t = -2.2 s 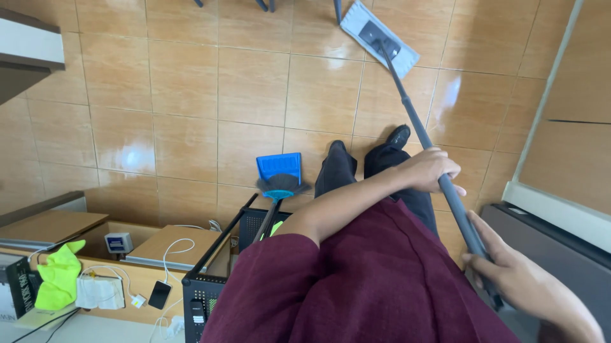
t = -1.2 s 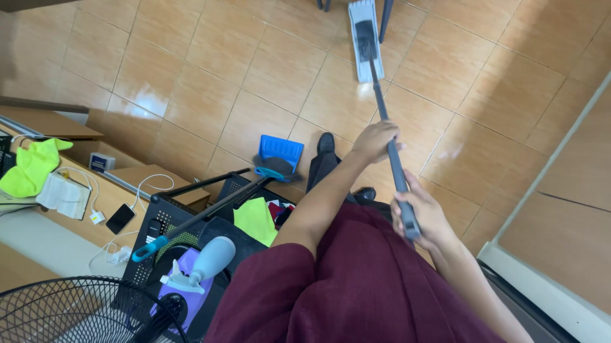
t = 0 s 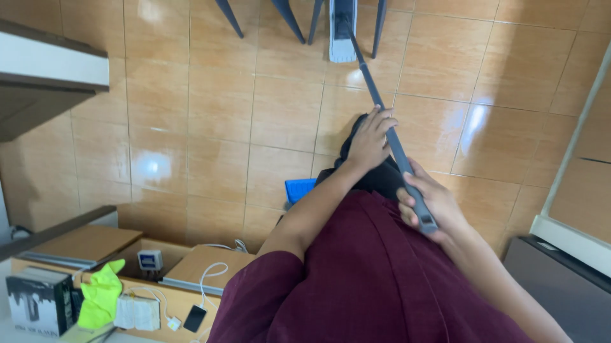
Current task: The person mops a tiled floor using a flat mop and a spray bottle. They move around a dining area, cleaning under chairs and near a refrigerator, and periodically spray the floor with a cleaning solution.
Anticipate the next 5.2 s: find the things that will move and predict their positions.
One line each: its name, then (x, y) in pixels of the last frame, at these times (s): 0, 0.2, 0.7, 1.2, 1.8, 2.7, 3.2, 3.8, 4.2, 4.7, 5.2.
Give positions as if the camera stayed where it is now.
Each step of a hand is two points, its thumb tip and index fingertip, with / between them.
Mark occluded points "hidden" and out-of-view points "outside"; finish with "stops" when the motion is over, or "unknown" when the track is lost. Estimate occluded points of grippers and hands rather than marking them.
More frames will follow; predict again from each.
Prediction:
flat mop with gray handle: (364, 68) (359, 30) (349, 6) (315, 37) (255, 104) (174, 106) (152, 86) (176, 56) (146, 45) (150, 51) (154, 97)
left hand: (396, 136)/(395, 124) (375, 119)/(381, 101) (347, 104)/(359, 79) (284, 123)/(304, 111) (247, 172)/(259, 156) (146, 178)/(158, 172) (124, 159)/(130, 153) (177, 120)/(191, 110) (162, 123)/(176, 101) (159, 133)/(181, 119) (180, 182)/(191, 169)
right hand: (408, 176)/(399, 156) (388, 147)/(386, 133) (342, 120)/(342, 110) (251, 145)/(271, 138) (193, 215)/(217, 203) (73, 240)/(123, 225) (32, 208)/(78, 200) (105, 155)/(129, 146) (97, 150)/(119, 140) (122, 185)/(148, 169) (107, 243)/(147, 216)

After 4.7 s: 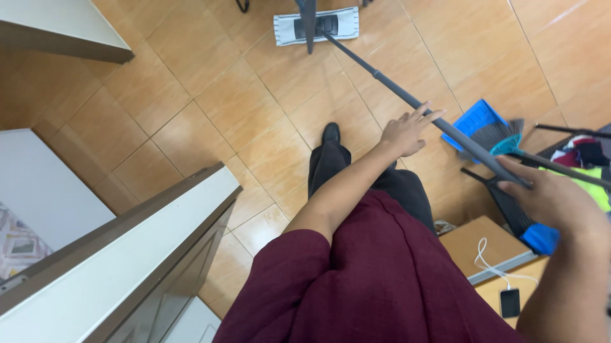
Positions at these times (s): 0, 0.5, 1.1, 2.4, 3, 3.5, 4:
flat mop with gray handle: (376, 74) (404, 113) (335, 179) (237, 94) (254, 116) (224, 104) (198, 87)
left hand: (421, 144)/(443, 109) (477, 169)/(472, 151) (412, 182)/(406, 179) (291, 134)/(289, 124) (317, 164)/(315, 149) (288, 145)/(284, 130) (271, 139)/(253, 114)
right hand: (502, 187)/(501, 158) (539, 249)/(530, 203) (498, 230)/(482, 208) (294, 203)/(296, 198) (319, 239)/(333, 210) (283, 207)/(287, 184) (262, 179)/(270, 161)

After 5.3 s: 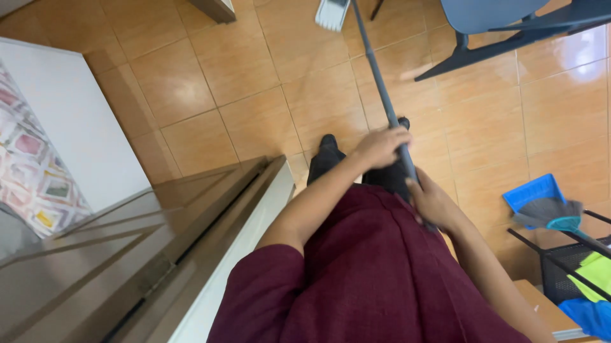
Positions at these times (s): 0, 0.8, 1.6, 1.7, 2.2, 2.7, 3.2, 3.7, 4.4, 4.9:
flat mop with gray handle: (369, 54) (318, 84) (283, 96) (284, 102) (289, 94) (272, 73) (311, 65) (299, 50) (295, 89) (307, 100)
left hand: (400, 152)/(409, 144) (370, 149)/(379, 126) (346, 127)/(339, 124) (354, 132)/(345, 128) (357, 134)/(347, 129) (335, 131)/(328, 113) (370, 129)/(364, 104) (349, 108)/(337, 102) (367, 138)/(351, 138) (387, 133)/(375, 128)
right hand: (409, 181)/(407, 171) (401, 206)/(410, 177) (363, 195)/(364, 171) (368, 200)/(371, 177) (371, 198)/(367, 182) (353, 177)/(349, 154) (391, 169)/(390, 159) (348, 168)/(348, 149) (388, 195)/(382, 172) (462, 191)/(465, 174)

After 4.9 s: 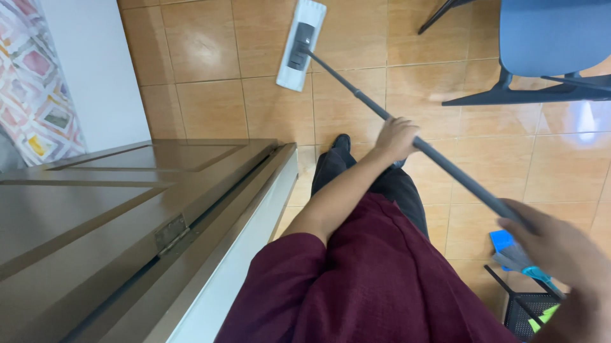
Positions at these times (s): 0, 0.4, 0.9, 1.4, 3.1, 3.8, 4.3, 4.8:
flat mop with gray handle: (358, 93) (310, 81) (337, 102) (357, 99) (391, 71) (387, 103) (328, 121) (360, 127)
left hand: (425, 148)/(414, 139) (372, 114)/(361, 115) (413, 130)/(404, 126) (438, 130)/(427, 128) (476, 99)/(458, 103) (472, 136)/(473, 134) (399, 143)/(396, 139) (443, 151)/(434, 147)
right hand: (498, 223)/(500, 207) (421, 172)/(426, 155) (518, 178)/(525, 155) (546, 195)/(560, 180) (586, 168)/(599, 151) (569, 182)/(578, 174) (511, 182)/(524, 169) (578, 185)/(593, 177)

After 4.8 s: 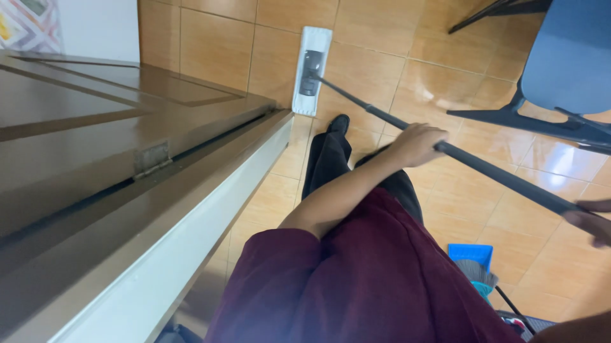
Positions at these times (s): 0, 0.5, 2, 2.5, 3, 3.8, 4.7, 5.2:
flat mop with gray handle: (369, 109) (350, 101) (462, 97) (492, 77) (543, 57) (317, 62) (281, 81) (388, 92)
left hand: (444, 154)/(437, 147) (419, 144)/(411, 142) (540, 165)/(516, 157) (554, 132)/(534, 129) (551, 130)/(529, 124) (374, 98)/(359, 101) (345, 119)/(341, 116) (468, 140)/(459, 132)
right hand: (554, 216)/(568, 212) (513, 216)/(521, 207) unknown

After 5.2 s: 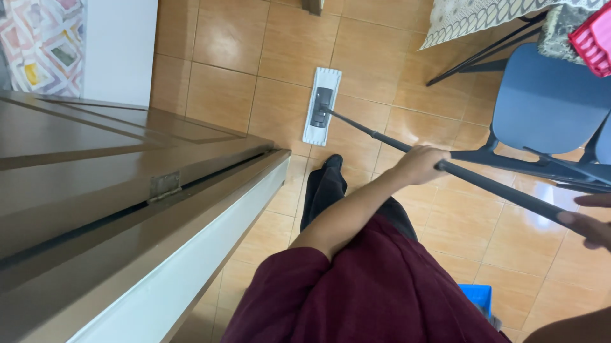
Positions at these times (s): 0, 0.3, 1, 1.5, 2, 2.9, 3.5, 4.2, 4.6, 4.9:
flat mop with gray handle: (375, 134) (346, 136) (350, 151) (360, 159) (369, 143) (321, 137) (359, 119) (405, 133) (429, 204) (452, 322)
left hand: (447, 175)/(439, 167) (410, 176)/(403, 173) (403, 188)/(396, 182) (416, 197)/(408, 194) (420, 187)/(416, 180) (371, 169)/(370, 163) (414, 155)/(411, 147) (425, 191)/(426, 184) (406, 249)/(414, 235) (401, 335)/(414, 324)
right hand: (553, 222)/(579, 215) (486, 232)/(501, 229) (498, 247)/(510, 249) (521, 260)/(528, 270) (541, 250)/(555, 244) (464, 213)/(469, 220) (514, 214)/(520, 221) (474, 287)/(480, 299) outside outside

